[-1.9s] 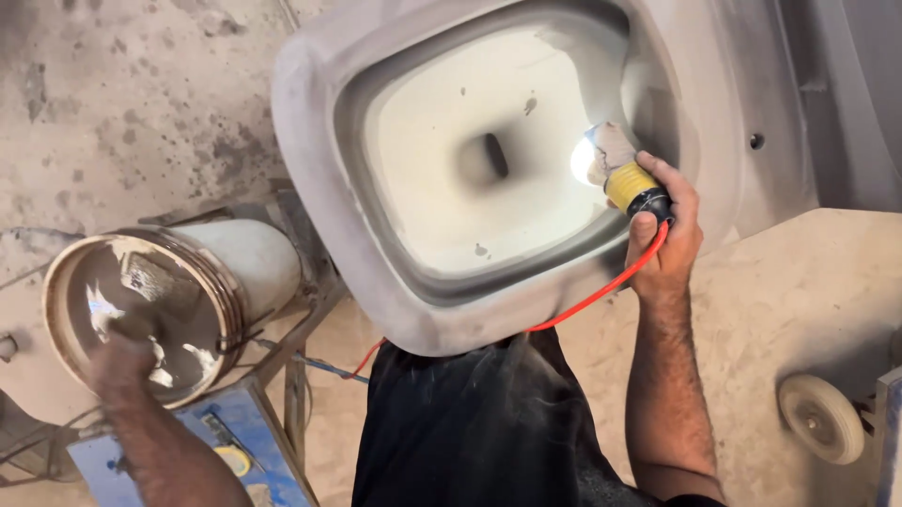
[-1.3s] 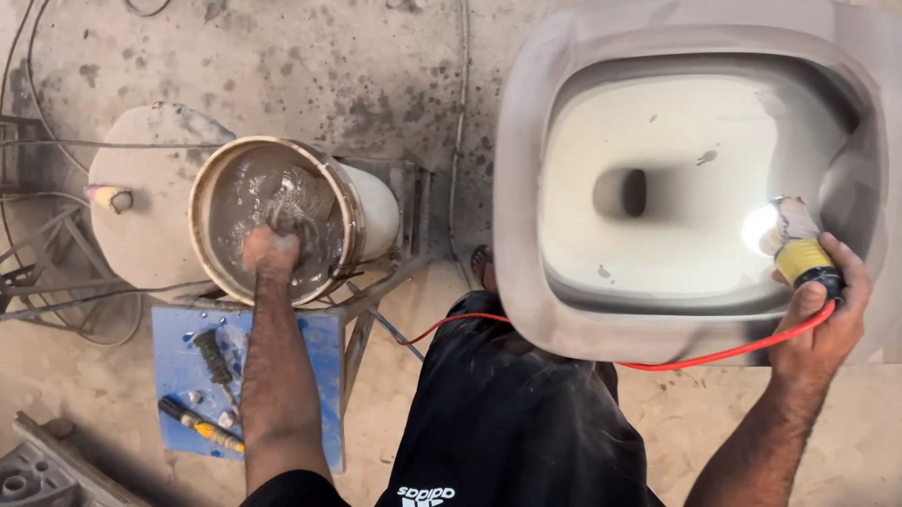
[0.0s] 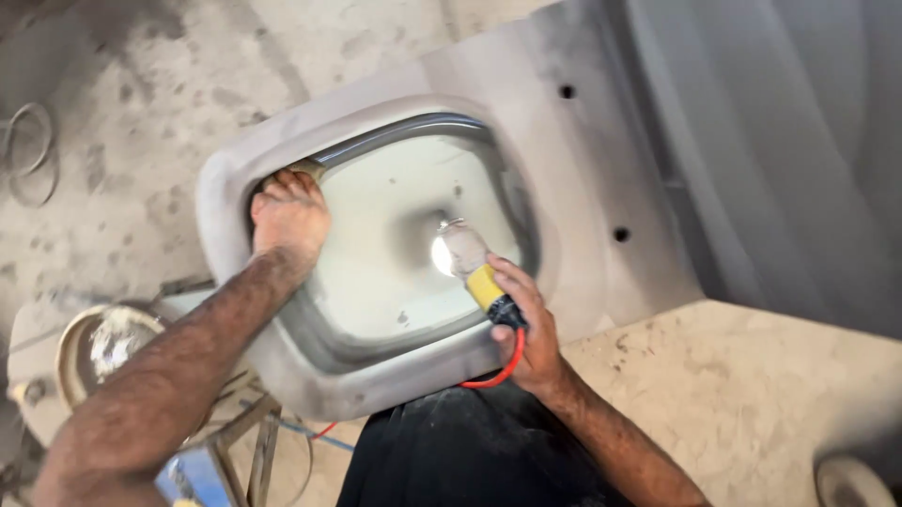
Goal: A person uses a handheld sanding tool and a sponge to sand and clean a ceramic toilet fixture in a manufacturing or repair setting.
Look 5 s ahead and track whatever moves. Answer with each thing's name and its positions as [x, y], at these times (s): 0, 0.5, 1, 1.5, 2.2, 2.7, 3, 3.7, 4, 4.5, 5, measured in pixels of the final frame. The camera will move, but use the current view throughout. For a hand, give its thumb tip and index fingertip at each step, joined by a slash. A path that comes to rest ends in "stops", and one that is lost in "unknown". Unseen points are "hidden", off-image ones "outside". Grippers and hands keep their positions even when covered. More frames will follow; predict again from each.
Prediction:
yellow handheld work lamp with red cord: [479, 277] [458, 286] [483, 282] [430, 295] [515, 218] [503, 186] [465, 247] [427, 328] [482, 288] [497, 270] [488, 282]
rectangular wet sponge: [300, 173] [388, 220] [474, 266] [120, 414] [126, 407] stops
yellow-handled paintbrush: outside outside outside outside outside outside outside outside [410, 226] [382, 159] [286, 228]
left hand: [309, 211]/[303, 171] [354, 334]/[347, 341] [467, 258]/[466, 248] [134, 411]/[143, 422] outside outside outside outside [403, 250]/[410, 218] [370, 212]/[377, 165] [315, 263]/[293, 243]
right hand: [492, 332]/[494, 274] [482, 337]/[479, 282] [487, 351]/[513, 291] [449, 337]/[462, 268] [528, 229]/[538, 192] [511, 194]/[521, 156] [480, 266]/[484, 222] [437, 376]/[447, 322] [474, 345]/[489, 291] [492, 336]/[501, 281] [502, 334]/[502, 283]

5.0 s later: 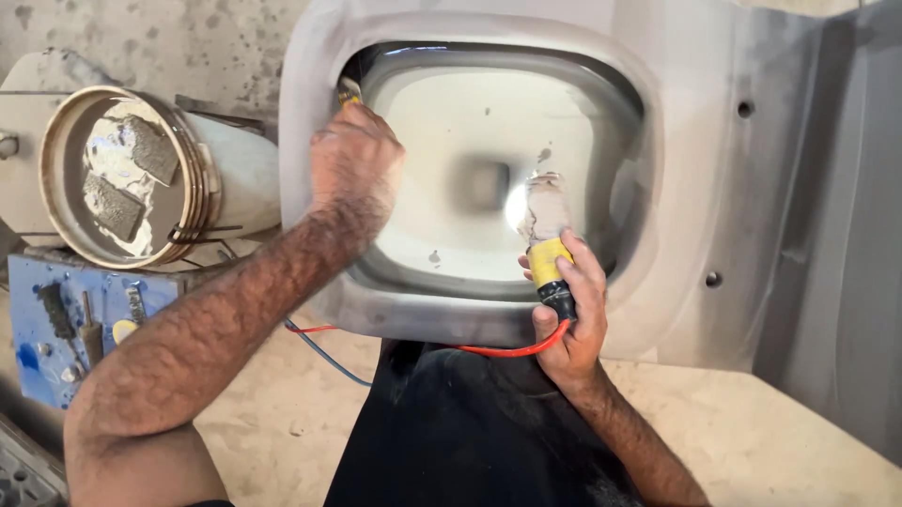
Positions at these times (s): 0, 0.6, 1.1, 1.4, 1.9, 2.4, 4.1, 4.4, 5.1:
yellow handheld work lamp with red cord: [547, 249] [541, 256] [556, 263] [556, 271] [549, 265] [533, 268] hidden [517, 363] [554, 348]
yellow-handled paintbrush: [350, 96] [346, 247] [397, 273] [470, 272] [386, 290] [209, 326] outside outside hidden
blue air hose with nozzle: [327, 356] [327, 356] [327, 356] [327, 356] [327, 356] [327, 356] [337, 372] [311, 329] [389, 182]
gray ceramic toilet: [543, 180] [543, 180] [543, 180] [543, 180] [543, 180] [543, 180] [543, 180] [543, 180] [585, 195]
left hand: [358, 151]/[344, 118] [374, 302]/[377, 287] [419, 256]/[408, 255] [485, 243]/[469, 246] [399, 149]/[396, 142] [273, 260]/[259, 225] [274, 314]/[283, 309] [282, 338]/[276, 315] [581, 272]/[557, 249]
right hand: [539, 309]/[559, 256] [545, 315]/[559, 260] [553, 326]/[580, 270] [548, 338]/[578, 278] [551, 324]/[572, 267] [526, 325]/[551, 271] unknown

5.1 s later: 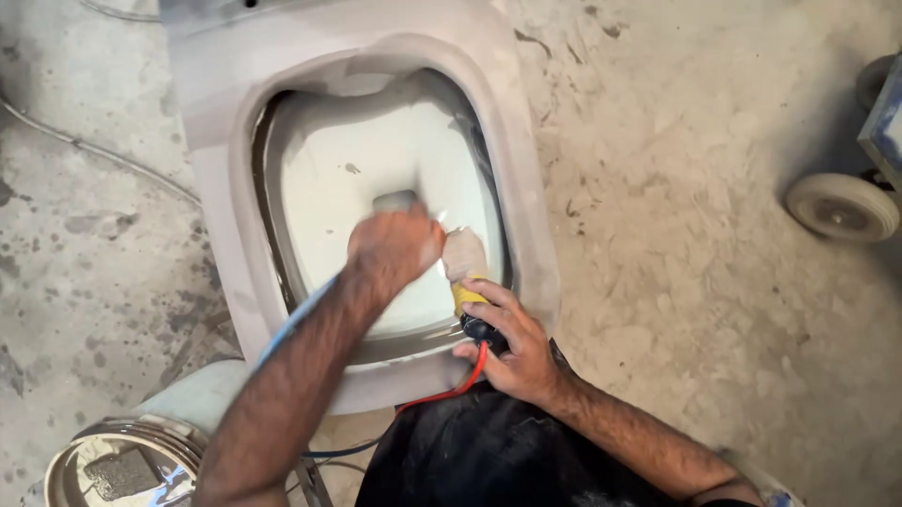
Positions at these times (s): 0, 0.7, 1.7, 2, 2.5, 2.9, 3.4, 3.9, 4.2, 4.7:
yellow handheld work lamp with red cord: [469, 284] [536, 225] [551, 237] [547, 247] [549, 245] [548, 244] [548, 248] [505, 330] [491, 351] [535, 354]
blue air hose with nozzle: [292, 324] [349, 401] [398, 264] [409, 234] [411, 242] [403, 246] [400, 246] [380, 229] [360, 248] [282, 228]
gray ceramic toilet: [369, 183] [403, 159] [430, 169] stops
left hand: [435, 220]/[413, 225] [490, 170]/[460, 180] [532, 121]/[506, 138] [561, 149]/[534, 174] [550, 142]/[527, 167] [543, 139]/[520, 164] [562, 165]/[534, 195] [548, 229]/[505, 239] [516, 288]/[487, 291] [405, 305]/[392, 310]
right hand: [458, 348]/[465, 304] [512, 292]/[521, 255] [511, 290]/[536, 257] [507, 302]/[534, 267] [508, 297]/[532, 265] [506, 299]/[530, 266] [508, 302]/[534, 268] [496, 418]/[505, 362] [498, 393]/[478, 390] [532, 451]/[538, 391]

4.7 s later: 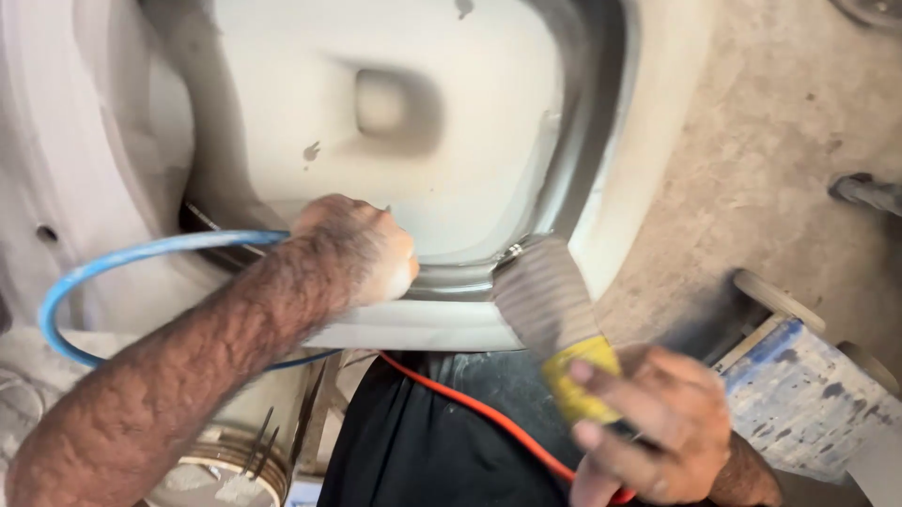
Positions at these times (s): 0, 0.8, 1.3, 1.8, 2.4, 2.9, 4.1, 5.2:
yellow handheld work lamp with red cord: [568, 349] [479, 307] [474, 299] [472, 301] [481, 294] [483, 293] [490, 280] [621, 405]
blue air hose with nozzle: [141, 253] [75, 193] [91, 211] [109, 211] [121, 231] [120, 243] [112, 185] [328, 257]
left hand: [381, 275]/[370, 275] [308, 293]/[297, 265] [294, 287]/[286, 261] [291, 288]/[288, 259] [297, 290]/[286, 260] [300, 288]/[287, 251] [299, 268]/[287, 242] [492, 276]/[534, 251]
right hand: [572, 497]/[575, 425] [537, 402]/[504, 308] [528, 403]/[490, 300] [530, 400]/[489, 302] [536, 398]/[497, 300] [539, 394]/[499, 297] [538, 389]/[503, 287] [622, 487]/[640, 455]

